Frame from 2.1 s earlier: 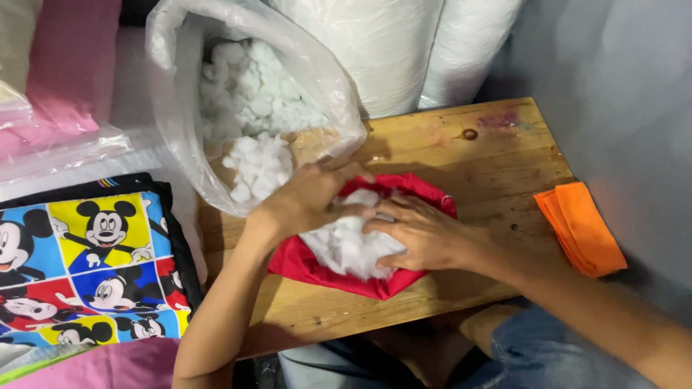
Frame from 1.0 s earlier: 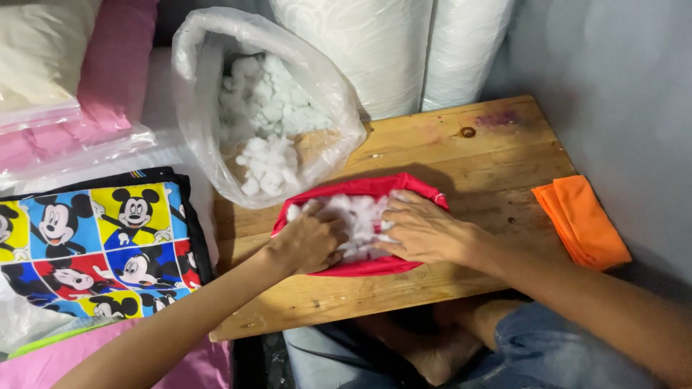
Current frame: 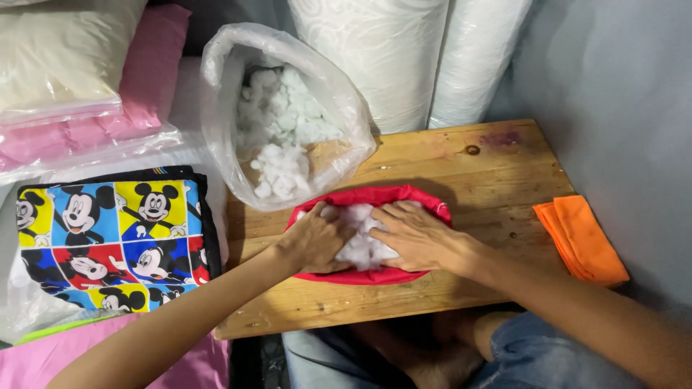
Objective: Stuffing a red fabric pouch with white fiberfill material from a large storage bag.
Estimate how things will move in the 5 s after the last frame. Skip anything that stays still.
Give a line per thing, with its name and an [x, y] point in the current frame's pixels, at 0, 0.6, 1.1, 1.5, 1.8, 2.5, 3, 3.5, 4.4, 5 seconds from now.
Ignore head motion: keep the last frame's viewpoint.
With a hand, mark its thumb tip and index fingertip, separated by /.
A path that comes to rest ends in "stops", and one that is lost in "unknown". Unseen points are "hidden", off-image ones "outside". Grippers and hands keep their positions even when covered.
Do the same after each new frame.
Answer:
white fiberfill wad: [362, 237] [359, 236] [362, 241] [363, 237] [364, 236] [360, 231] [360, 228] [355, 224] [361, 230] [349, 237]
left hand: [348, 266]/[350, 232] [346, 262]/[337, 234] [348, 266]/[362, 235] [350, 261]/[356, 233] [357, 276]/[350, 264] [350, 271]/[344, 254] [352, 260]/[348, 248] [356, 263]/[353, 246] [366, 250]/[356, 241] [334, 232]/[326, 226]
right hand: [383, 262]/[372, 234] [386, 253]/[397, 237] [383, 263]/[375, 246] [384, 260]/[376, 245] [384, 264]/[385, 259] [394, 273]/[362, 261] [393, 255]/[387, 249] [394, 255]/[393, 252] [373, 257]/[378, 249] [386, 245]/[400, 234]

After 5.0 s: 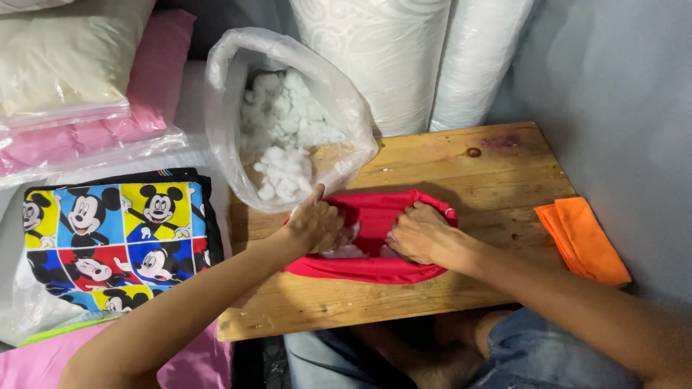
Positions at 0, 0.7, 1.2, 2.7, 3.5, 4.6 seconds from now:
white fiberfill clump: [283, 173] [283, 173] [283, 173] [335, 134] [306, 131] [301, 118]
left hand: [338, 234]/[329, 228] [335, 258]/[335, 243] [337, 192]/[338, 183] [363, 142]/[348, 123] [337, 137]/[322, 121] [324, 119]/[308, 101]
right hand: [389, 247]/[402, 236] [407, 252]/[411, 251] [382, 213]/[374, 200] [362, 176]/[367, 164] [378, 174]/[376, 147] [380, 214]/[379, 191]

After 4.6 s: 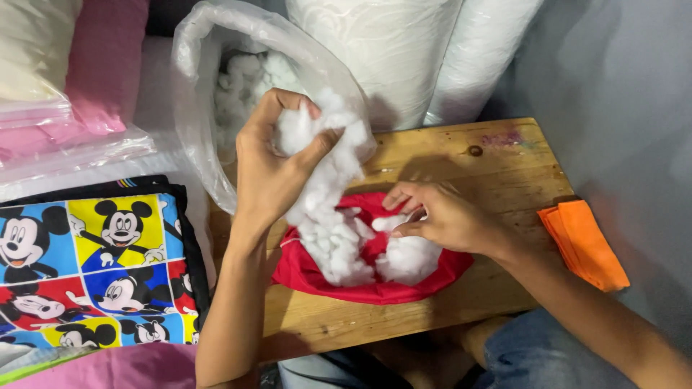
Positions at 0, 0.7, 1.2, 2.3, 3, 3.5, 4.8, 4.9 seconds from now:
white fiberfill clump: [321, 143] [372, 177] [306, 138] [370, 179] [291, 189] [308, 186] [325, 174] [333, 178]
left hand: [337, 131]/[317, 109] [388, 197]/[386, 153] [312, 134]/[300, 108] [400, 189]/[391, 174] [332, 180]/[331, 164] [349, 169]/[349, 161] [350, 167]/[351, 135] [360, 173]/[364, 144]
right hand: [392, 235]/[388, 205] [418, 160]/[423, 147] [449, 149]/[455, 137] [406, 169]/[407, 157] [413, 176]/[413, 160] [394, 194]/[390, 175] [400, 205]/[395, 177] [398, 192]/[393, 164]

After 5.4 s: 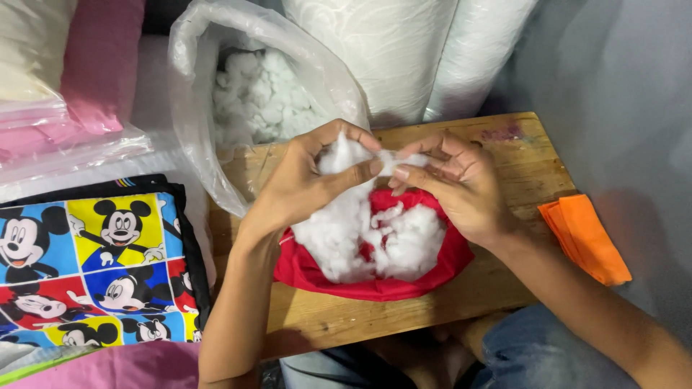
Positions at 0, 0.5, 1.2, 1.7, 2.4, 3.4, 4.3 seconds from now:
white fiberfill clump: [344, 176] [273, 176] [356, 178] [324, 173] [338, 179] [345, 171] [269, 249]
left hand: [386, 169]/[383, 144] [312, 160]/[310, 146] [387, 152]/[385, 140] [362, 143]/[356, 136] [369, 131]/[358, 134] [380, 127]/[365, 136] [304, 284]/[306, 259]
right hand: [399, 171]/[403, 152] [409, 177]/[410, 164] [380, 198]/[382, 153] [406, 180]/[411, 161] [373, 237]/[379, 174] [368, 198]/[370, 159] [403, 179]/[402, 176]

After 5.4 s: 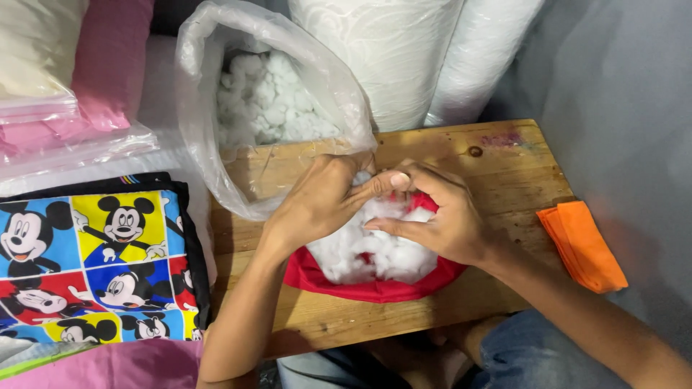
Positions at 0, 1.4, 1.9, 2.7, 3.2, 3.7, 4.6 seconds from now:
white fiberfill clump: [363, 192] [361, 171] [372, 173] [388, 157] [383, 163] [291, 142] [362, 186]
left hand: [408, 177]/[374, 193] [376, 127]/[374, 130] [404, 175]/[388, 159] [406, 190]/[388, 183] [400, 177]/[391, 178] [311, 141]/[295, 139] [390, 187]/[375, 188]
right hand: [368, 221]/[382, 195] [370, 217]/[382, 171] [396, 174]/[401, 155] [423, 160]/[436, 151] [406, 169]/[408, 159] [426, 156]/[429, 149] [381, 207]/[374, 162]

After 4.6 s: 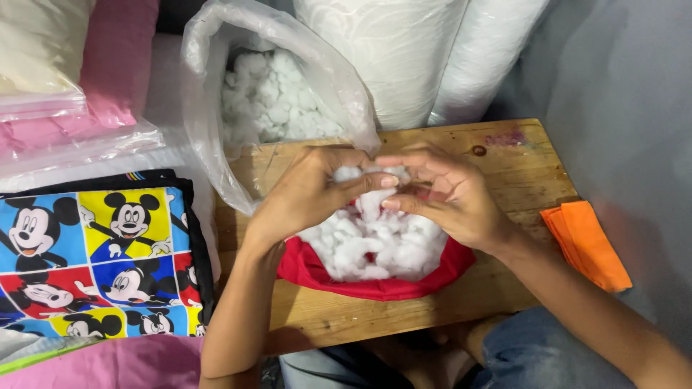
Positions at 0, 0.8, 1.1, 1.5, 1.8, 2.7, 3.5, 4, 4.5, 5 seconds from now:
white fiberfill clump: [365, 184] [313, 180] [359, 177] [369, 173] [329, 152] [317, 153] [374, 170] [357, 154] [284, 122] [340, 146]
left hand: [393, 185]/[378, 186] [340, 198]/[331, 188] [377, 194]/[366, 186] [381, 174]/[371, 167] [339, 155]/[327, 151] [355, 135]/[358, 138] [392, 162]/[421, 144] [374, 181]/[380, 161] [304, 124]/[312, 117] [359, 159]/[362, 169]
right hand: [384, 205]/[377, 159] [405, 211]/[400, 195] [387, 218]/[389, 166] [389, 186]/[396, 167] [409, 169]/[408, 160] [411, 194]/[404, 178] [394, 185]/[389, 170] [406, 163]/[403, 153] [435, 173]/[437, 159] [411, 186]/[403, 163]

